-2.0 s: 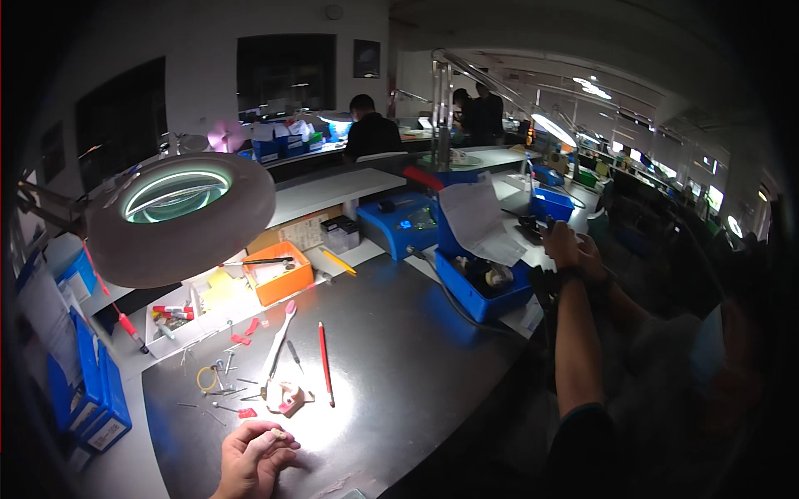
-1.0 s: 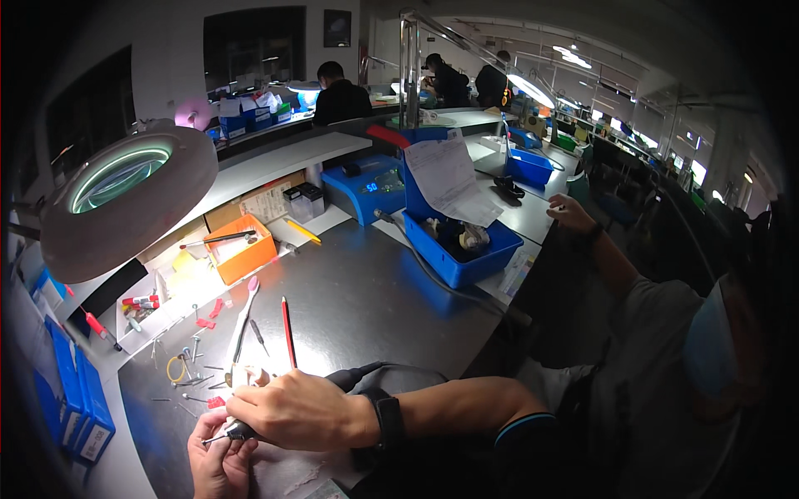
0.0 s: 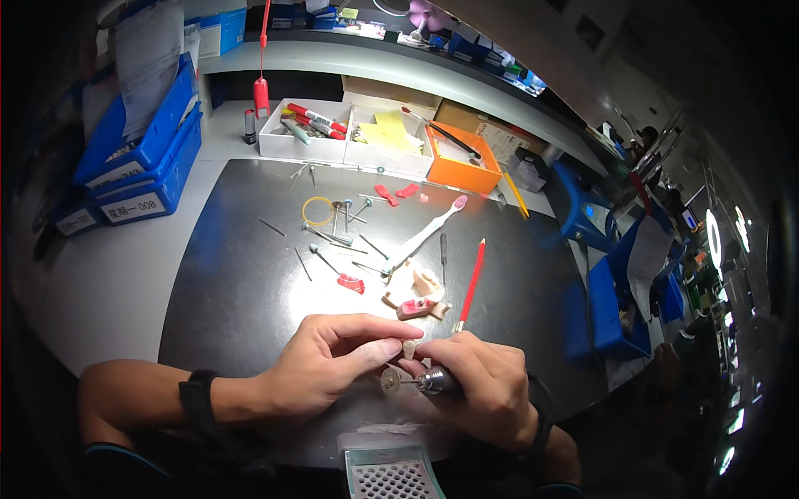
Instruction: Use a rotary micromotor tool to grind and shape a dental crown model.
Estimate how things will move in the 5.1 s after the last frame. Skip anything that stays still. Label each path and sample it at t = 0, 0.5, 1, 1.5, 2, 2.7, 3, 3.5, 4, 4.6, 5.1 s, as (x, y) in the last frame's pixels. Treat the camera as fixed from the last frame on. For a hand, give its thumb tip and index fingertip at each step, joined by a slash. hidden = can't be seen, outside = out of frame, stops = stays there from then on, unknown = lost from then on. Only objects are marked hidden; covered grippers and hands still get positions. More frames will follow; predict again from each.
small ivory dental crown: (409, 348) (418, 352) (417, 359) (419, 360) (419, 363) (416, 366) (416, 366) (415, 365) (418, 361) (420, 364) (425, 362)
dark gray micromotor handpiece: (449, 382) (462, 389) (464, 395) (492, 346) (479, 366) (475, 366) (475, 367) (472, 366) (469, 387) (465, 404) (468, 396)
cutting disc on a mandrel: (390, 380) (410, 394) (412, 410) (455, 334) (433, 367) (427, 367) (426, 368) (423, 367) (422, 401) (418, 428) (423, 419)
left hand: (396, 346)/(416, 332) (400, 351)/(422, 341) (399, 364)/(417, 345) (400, 365)/(414, 352) (403, 366)/(421, 350) (399, 369)/(415, 356) (400, 368)/(418, 355) (402, 367)/(417, 354) (400, 357)/(417, 352) (404, 351)/(425, 353) (407, 362)/(425, 351)
right hand: (409, 374)/(424, 354) (426, 371)/(434, 351) (432, 373)/(432, 346) (448, 345)/(472, 313) (421, 372)/(475, 364) (421, 372)/(476, 367) (422, 375)/(468, 358) (420, 372)/(474, 367) (424, 382)/(461, 366) (425, 378)/(435, 362) (426, 374)/(442, 356)

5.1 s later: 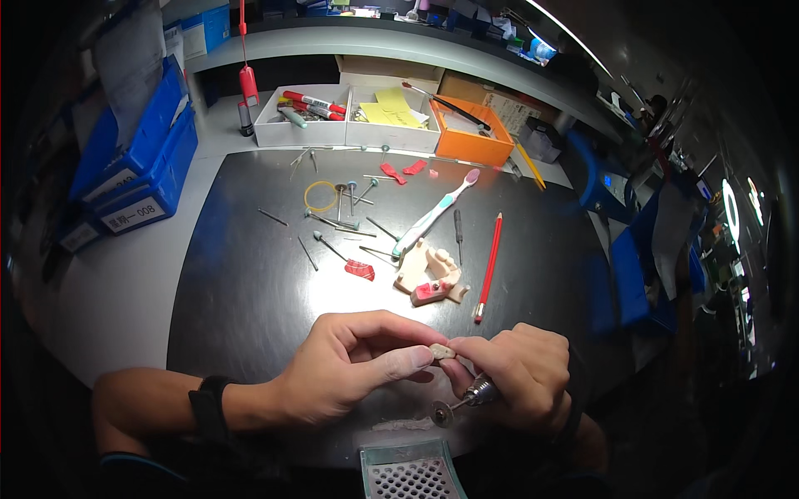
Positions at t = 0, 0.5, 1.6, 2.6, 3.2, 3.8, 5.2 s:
small ivory dental crown: (442, 352) (436, 353) (438, 355) (434, 360) (432, 360) (418, 351) (398, 326)
dark gray micromotor handpiece: (491, 388) (499, 350) (494, 346) (499, 356) (494, 361) (458, 399) (452, 227)
cutting disc on a mandrel: (442, 414) (451, 349) (443, 341) (450, 356) (442, 359) (386, 422) hidden
left hand: (422, 354)/(442, 340) (421, 359)/(433, 340) (413, 362)/(420, 344) (411, 371)/(422, 348) (412, 366)/(424, 346) (404, 352)/(419, 336) (444, 199)/(444, 208)
right hand: (445, 364)/(461, 345) (447, 362)/(492, 345) (435, 361)/(493, 348) (445, 369)/(498, 351) (445, 369)/(494, 354) (437, 373)/(439, 343) (439, 252)/(459, 183)

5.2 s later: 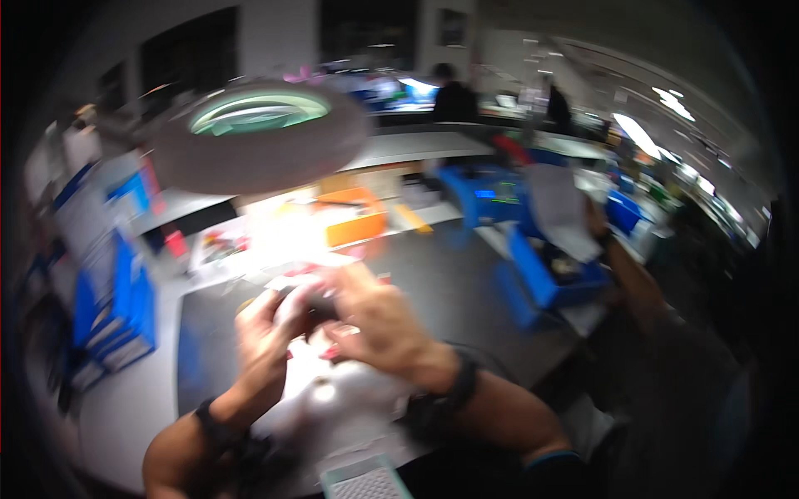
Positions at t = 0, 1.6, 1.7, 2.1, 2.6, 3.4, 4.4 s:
dark gray micromotor handpiece: (322, 304) (354, 290) (358, 288) (367, 285) (361, 294) (349, 326) (361, 303)
left hand: (300, 291)/(315, 293) (278, 224)/(306, 241) (286, 242)/(302, 262) (283, 286)/(274, 287) (283, 325)/(282, 315) (271, 300)/(271, 292) (237, 319)/(240, 315)
right hand: (325, 323)/(317, 274) (347, 322)/(357, 318) (354, 320)/(364, 315) (361, 311)/(375, 304) (354, 322)/(369, 309) (359, 350)/(362, 326) (359, 331)/(366, 325)

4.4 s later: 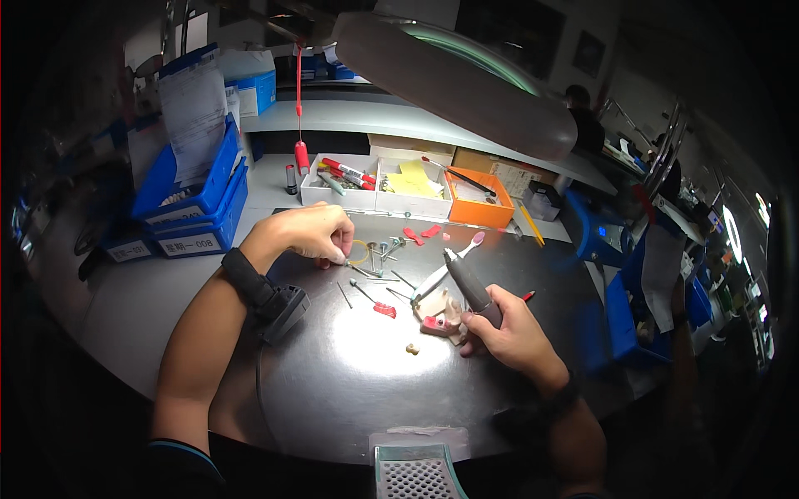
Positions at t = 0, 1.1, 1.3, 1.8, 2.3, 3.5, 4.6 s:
dark gray micromotor handpiece: (472, 288) (473, 286) (464, 289) (455, 291) (479, 287) (495, 307) (495, 307)
green labeled bin with papers: hidden (591, 271) (591, 271) (591, 271) (591, 271) (504, 146) (453, 134)
left hand: (331, 254)/(334, 251) (377, 227)/(382, 218) (371, 227)/(377, 218) (375, 224)/(383, 209) (375, 222)/(386, 205) (370, 206)/(377, 180) (364, 207)/(372, 180)
right hand: (463, 315)/(470, 311) (467, 310)/(483, 304) (459, 312)/(477, 298) (451, 316)/(467, 300) (474, 312)/(490, 292) (534, 176)/(550, 177) (489, 155)/(506, 149)

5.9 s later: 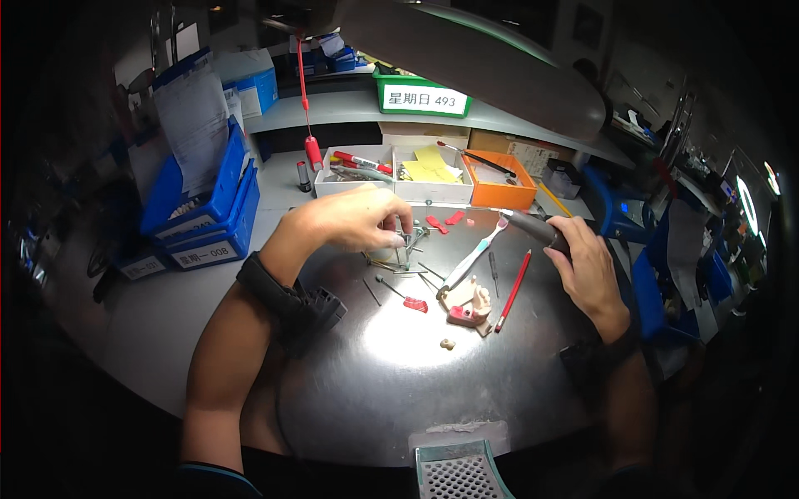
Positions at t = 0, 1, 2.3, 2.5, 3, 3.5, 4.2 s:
dark gray micromotor handpiece: (537, 231) (522, 306) (484, 305) (483, 310) (459, 306) (469, 308) (485, 326)
left hand: (397, 241)/(399, 229) (422, 231)/(425, 223) (414, 253)/(415, 240) (419, 259)/(417, 241) (405, 257)/(413, 258) (425, 265)/(453, 266) (474, 281)/(487, 262)
right hand: (552, 251)/(554, 224) (541, 290)/(532, 277) (486, 332)/(486, 301) (484, 335)/(482, 305) (464, 332)/(449, 334) (479, 334)/(468, 339) (489, 333)/(470, 328)

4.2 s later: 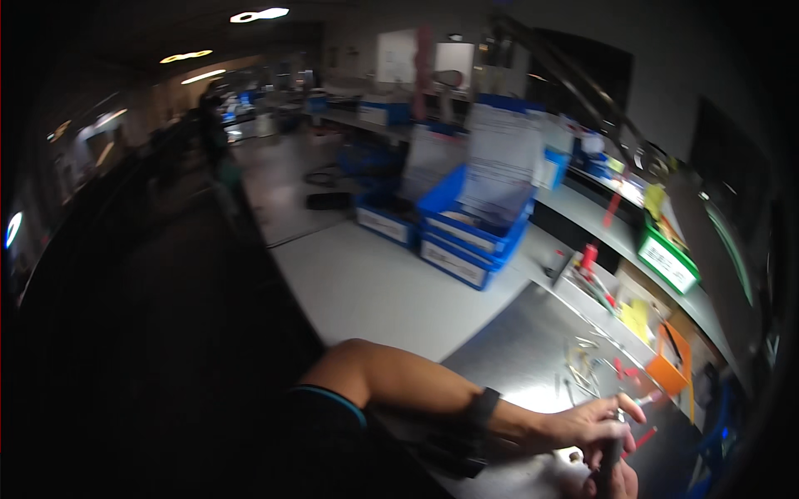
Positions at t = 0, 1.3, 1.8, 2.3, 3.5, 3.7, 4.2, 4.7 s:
small ivory dental crown: (576, 457) (572, 453) (594, 454) (591, 468) stops
dark gray micromotor handpiece: (611, 455) (602, 442) (641, 441) (617, 451) (638, 462) (636, 462) (617, 487) (615, 488)
cutting disc on a mandrel: hidden (602, 379) (654, 378) (622, 383) (631, 432) (626, 444) (600, 479) (600, 478)
left hand: (627, 421)/(638, 414) (563, 459)/(565, 444) (588, 452)/(591, 448) (584, 469)/(590, 465) (576, 470)/(591, 464) (578, 469)/(593, 461) (583, 466)/(595, 462) (584, 465)/(597, 461)
right hand: (605, 462)/(594, 453) (583, 463)/(588, 450) (618, 457)/(620, 448) (591, 475)/(600, 460) (621, 469)/(647, 438) (619, 463)/(643, 438) (582, 481)/(615, 481) (579, 481)/(612, 486)

